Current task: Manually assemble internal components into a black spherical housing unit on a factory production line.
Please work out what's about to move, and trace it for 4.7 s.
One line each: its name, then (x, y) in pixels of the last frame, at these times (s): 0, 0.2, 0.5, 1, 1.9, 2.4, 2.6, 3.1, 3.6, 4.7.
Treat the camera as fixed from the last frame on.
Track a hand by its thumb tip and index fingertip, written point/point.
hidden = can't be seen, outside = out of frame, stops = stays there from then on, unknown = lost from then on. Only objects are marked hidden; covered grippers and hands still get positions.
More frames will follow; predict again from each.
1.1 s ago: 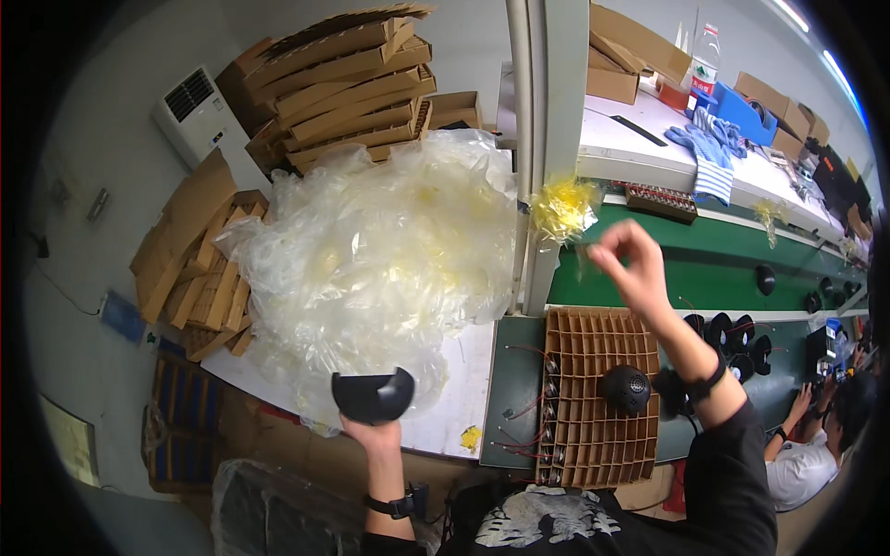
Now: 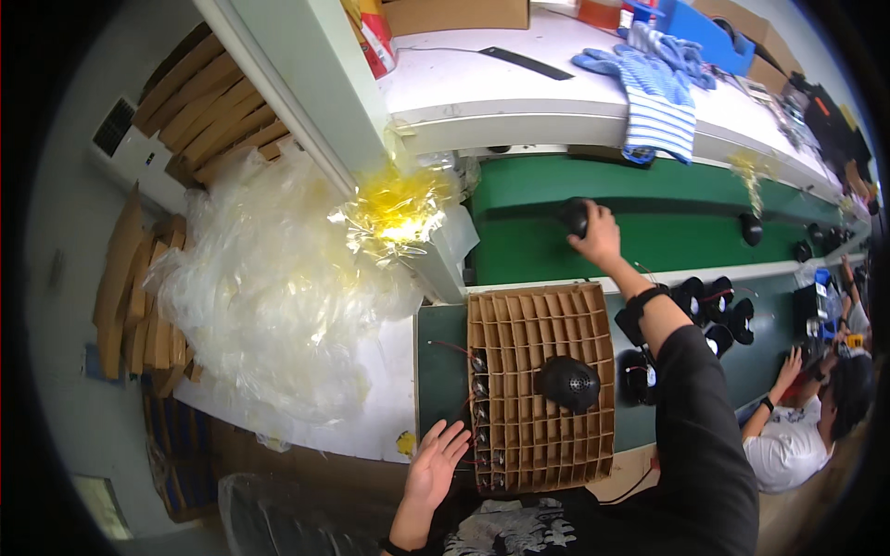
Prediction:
black domed housing shell: (576, 217) (583, 229) (596, 269) stops
black housing shell with grille: (569, 384) (569, 384) (569, 384) (501, 440) (411, 462) (416, 457) (432, 455) (459, 471) (467, 491) (472, 494)
small silver speaker with wires: hidden hidden hidden hidden hidden (540, 421) (542, 423) (544, 435) (453, 508) (461, 509)
left hand: (433, 438)/(447, 422) (424, 460)/(435, 442) (416, 454)/(429, 437) (428, 441)/(458, 427) (380, 456)/(423, 438) (386, 451)/(428, 433) (402, 448)/(443, 432) (422, 450)/(469, 446) (427, 470)/(475, 463) (427, 469)/(483, 470)
right hand: (574, 238)/(587, 201) (578, 250)/(592, 217) (551, 354)/(554, 304) (522, 440)/(511, 417) (506, 456)/(510, 452) (554, 429)/(558, 418) (560, 442)/(572, 418) (544, 449)/(556, 423) (469, 525)/(456, 496) (476, 524)/(468, 499)

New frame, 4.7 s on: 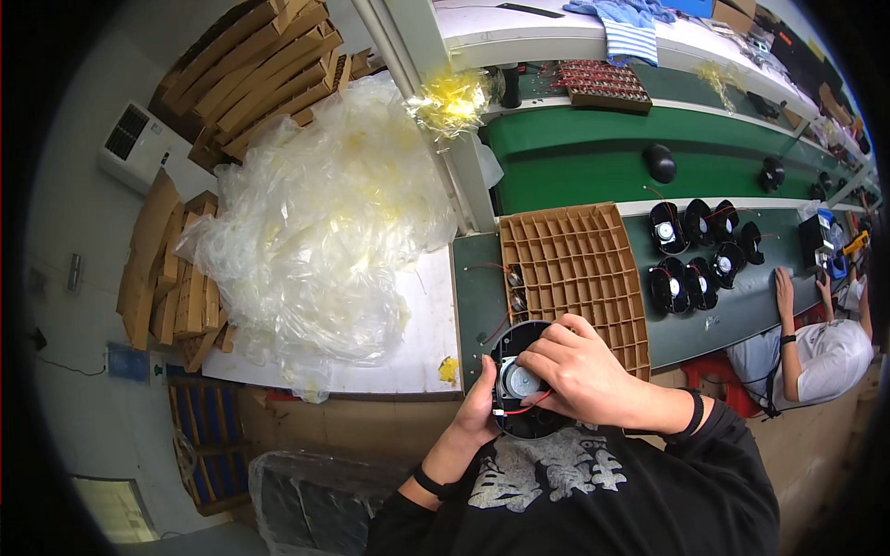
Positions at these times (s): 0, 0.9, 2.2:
black housing shell with grille: (526, 379) (530, 378) (737, 298)
small silver speaker with wires: (520, 379) (523, 377) (742, 298)
left hand: (480, 354)/(533, 355) (487, 349)/(536, 348) (517, 334)/(539, 339)
right hand: (537, 400)/(528, 363) (566, 388)/(553, 338) (744, 313)/(740, 317)

